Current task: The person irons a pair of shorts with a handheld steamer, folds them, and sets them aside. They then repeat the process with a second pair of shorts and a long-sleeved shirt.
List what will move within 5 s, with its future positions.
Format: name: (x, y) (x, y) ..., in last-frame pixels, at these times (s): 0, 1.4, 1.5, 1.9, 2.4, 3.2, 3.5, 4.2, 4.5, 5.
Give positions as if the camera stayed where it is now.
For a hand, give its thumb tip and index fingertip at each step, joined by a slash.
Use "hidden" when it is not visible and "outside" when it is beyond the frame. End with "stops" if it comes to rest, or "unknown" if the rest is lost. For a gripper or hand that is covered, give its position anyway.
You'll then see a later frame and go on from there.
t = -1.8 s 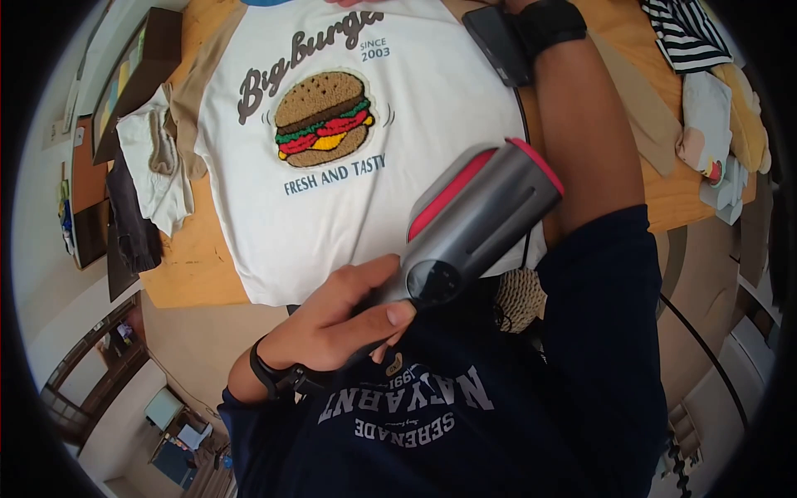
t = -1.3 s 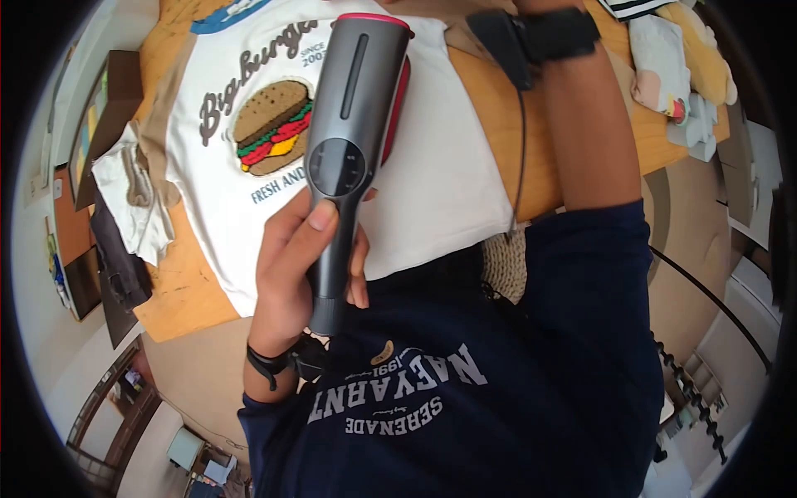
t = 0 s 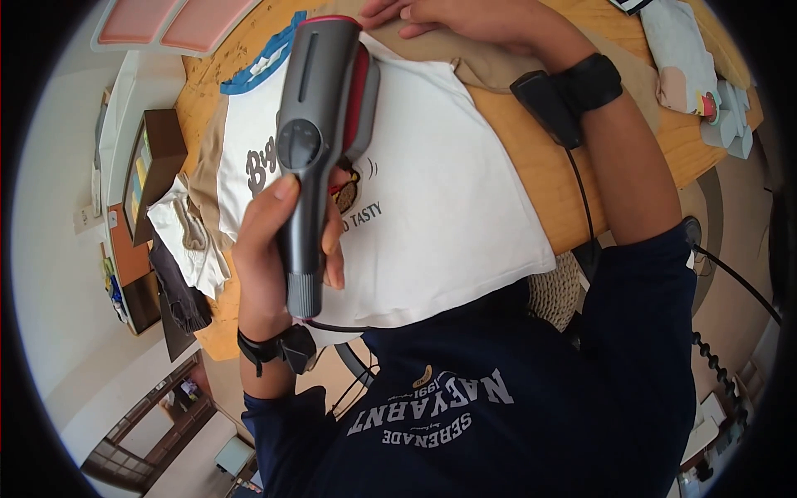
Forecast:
gray and pink handheld steamer: (311, 137) (213, 122) (212, 123) (208, 128) (207, 125) (208, 124) (229, 115) (224, 120) (212, 129) (209, 126)
white burger-print shirt with tan long sleeves: (380, 187) (380, 187) (365, 173) (374, 170) (365, 172) (362, 170) (367, 166) (360, 164) (353, 171) (347, 174)
left hand: (279, 174)/(345, 177) (203, 136)/(249, 118) (202, 140)/(248, 119) (200, 141)/(243, 126) (199, 142)/(244, 123) (199, 143)/(245, 127) (217, 141)/(267, 129) (214, 143)/(266, 133) (203, 146)/(249, 131) (200, 143)/(246, 128)
right hand: (406, 16)/(368, 17) (303, 66)/(310, 45) (282, 86)/(294, 68) (309, 44)/(319, 34) (310, 31)/(319, 24) (315, 43)/(308, 19) stops

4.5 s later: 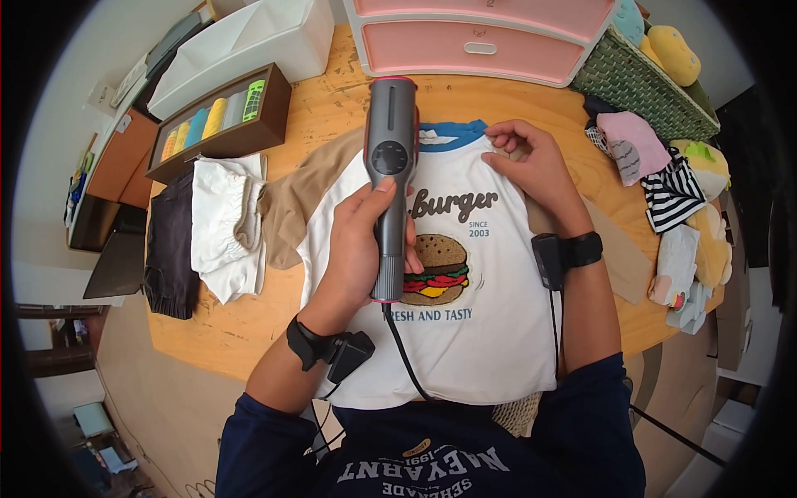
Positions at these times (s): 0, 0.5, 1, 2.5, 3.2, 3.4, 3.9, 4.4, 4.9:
gray and pink handheld steamer: (391, 166) (393, 162) (397, 163) (398, 181) (399, 177) (398, 177) (398, 181) (400, 203) (399, 201)
white burger-print shirt with tan long sleeves: (436, 268) (436, 267) (438, 270) (436, 271) (436, 270) (435, 271) (432, 272) (435, 278) (452, 261)
right hand: (487, 160)/(489, 138) (487, 158)/(489, 136) (487, 158)/(488, 137) (488, 156)/(490, 139) (488, 157)/(490, 139) (488, 155)/(490, 139) (487, 155)/(490, 139) (555, 198)/(558, 165) (629, 263)/(640, 270)

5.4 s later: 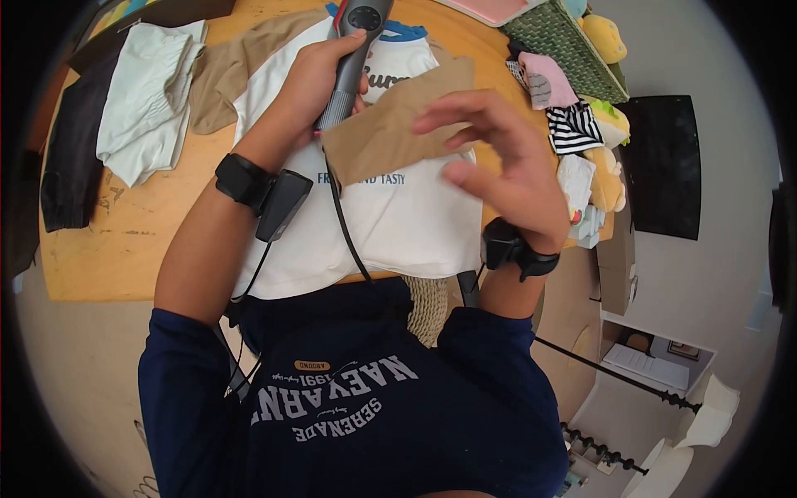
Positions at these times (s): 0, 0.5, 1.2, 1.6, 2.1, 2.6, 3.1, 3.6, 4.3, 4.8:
gray and pink handheld steamer: (359, 31) (360, 28) (326, 41) (310, 41) (401, 97) (432, 118) (391, 134) (290, 174) (247, 216) (202, 242)
white burger-print shirt with tan long sleeves: (380, 156) (364, 155) (373, 138) (351, 148) (371, 154) (334, 139) (376, 160) (349, 156) stops
left hand: (360, 33)/(373, 57) (361, 32)/(373, 57) outside/(368, 32) (260, 54)/(339, 73) (387, 111)/(396, 140) (437, 131)/(436, 158) (389, 146)/(399, 166) (276, 196)/(315, 195) (234, 249)/(271, 234) (197, 281)/(232, 251)
right hand: (449, 155)/(450, 106) (385, 171)/(406, 134) (320, 194)/(327, 191) (265, 229)/(256, 221) (415, 107)/(430, 54) (420, 126)/(438, 59) (418, 142)/(430, 63) (419, 141)/(430, 63) (420, 140)/(432, 63) (418, 139)/(437, 63)

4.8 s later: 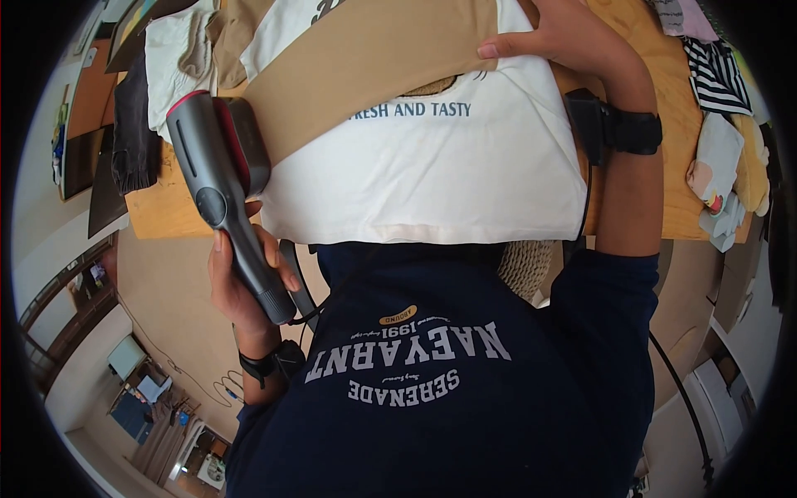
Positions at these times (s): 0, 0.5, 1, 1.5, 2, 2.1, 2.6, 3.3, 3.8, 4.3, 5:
gray and pink handheld steamer: (219, 197) (206, 146) outside outside outside outside outside (327, 94) (237, 155) (210, 191) outside
white burger-print shirt with tan long sleeves: (398, 85) (423, 82) (437, 73) (443, 81) (439, 76) (438, 77) (434, 71) (419, 78) (418, 74) (410, 82) (430, 73)
left hand: (209, 235)/(258, 198) (190, 198)/(249, 150) outside/(434, 35) outside/(477, 29) outside outside outside (291, 128)/(348, 132) (211, 196)/(266, 175) (193, 227)/(239, 200) outside/(425, 26)
right hand: (488, 53)/outside (478, 21)/outside (520, 55)/(545, 29) (520, 60)/(538, 44) (517, 63)/(541, 47) (516, 62)/(540, 47) (529, 63)/(562, 61) (525, 60)/(567, 64) (544, 59)/(589, 68) (548, 56)/(591, 67) outside

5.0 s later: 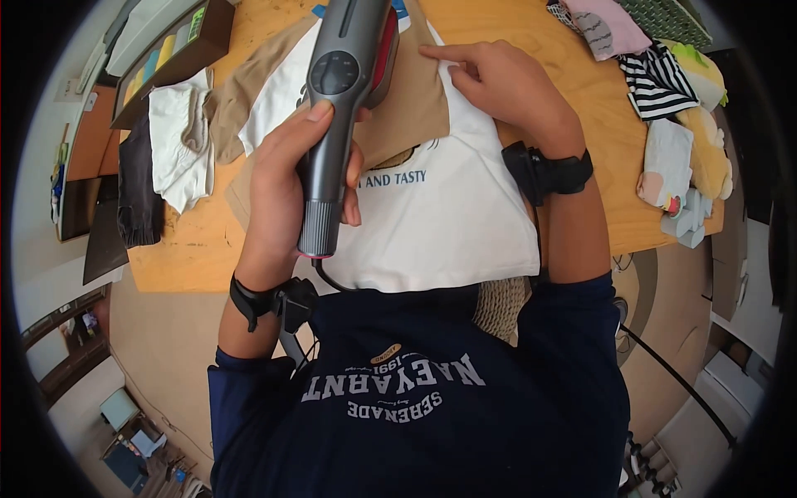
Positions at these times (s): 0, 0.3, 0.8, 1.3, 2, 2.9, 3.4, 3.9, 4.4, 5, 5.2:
gray and pink handheld steamer: (340, 82) (367, 72) (400, 46) (370, 167) (429, 148) (443, 164) (447, 162) (471, 140) (451, 145) (457, 120) (462, 130)
white burger-print shirt with tan long sleeves: (384, 149) (390, 149) (410, 153) (413, 163) (340, 151) (363, 154) (358, 160) (353, 168) (345, 173) (315, 182) (320, 182)
left hand: (315, 102)/(369, 119) (346, 88)/(392, 112) (384, 58)/(420, 86) (346, 194)/(383, 204) (382, 161)/(388, 183) (213, 104)/(200, 104) (255, 195)/(239, 183) (446, 320)/(451, 312) (436, 311)/(432, 303) (374, 300)/(363, 289) (362, 297)/(354, 286)
right hand: (459, 66)/(431, 49) (470, 66)/(450, 46) (466, 104)/(463, 77) (460, 83)/(473, 78) (419, 103)/(423, 72) (426, 137)/(437, 100) (428, 119)/(438, 96) (440, 89)/(455, 77) (416, 92)/(427, 63) (447, 188)/(500, 120) (449, 172)/(490, 116)

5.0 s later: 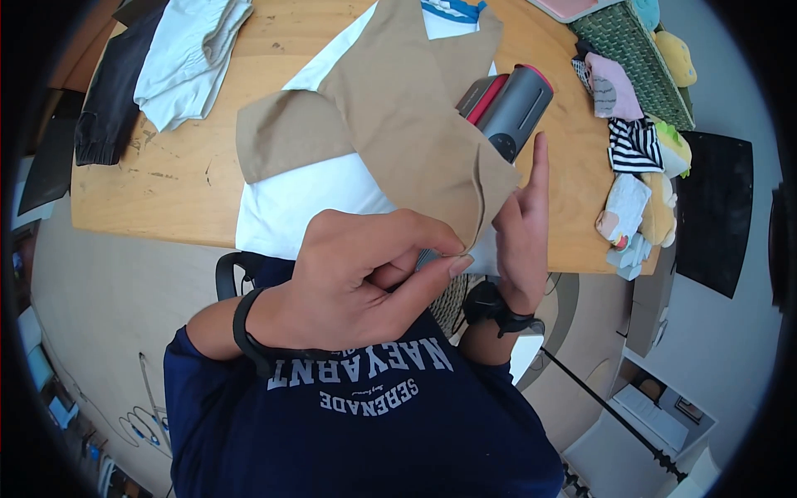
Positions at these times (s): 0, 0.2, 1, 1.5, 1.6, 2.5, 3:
gray and pink handheld steamer: (506, 128) (507, 138) (459, 178) (288, 144) (320, 167) (421, 189) (388, 108)
white burger-print shirt with tan long sleeves: (376, 134) (375, 137) (381, 139) (381, 139) (381, 139) (367, 141) (393, 155)
left hand: (445, 263)/(448, 248) (430, 259)/(434, 244) (463, 265)/(457, 210) (311, 208)/(310, 190) (326, 227)/(322, 213) (409, 229)/(375, 239) (380, 134)/(358, 158)
right hand: (489, 180)/(531, 140) (496, 168)/(522, 134) (466, 256)/(525, 162) (405, 246)/(412, 209) (432, 231)/(446, 207) (481, 161)/(497, 149) (467, 171)/(507, 154)

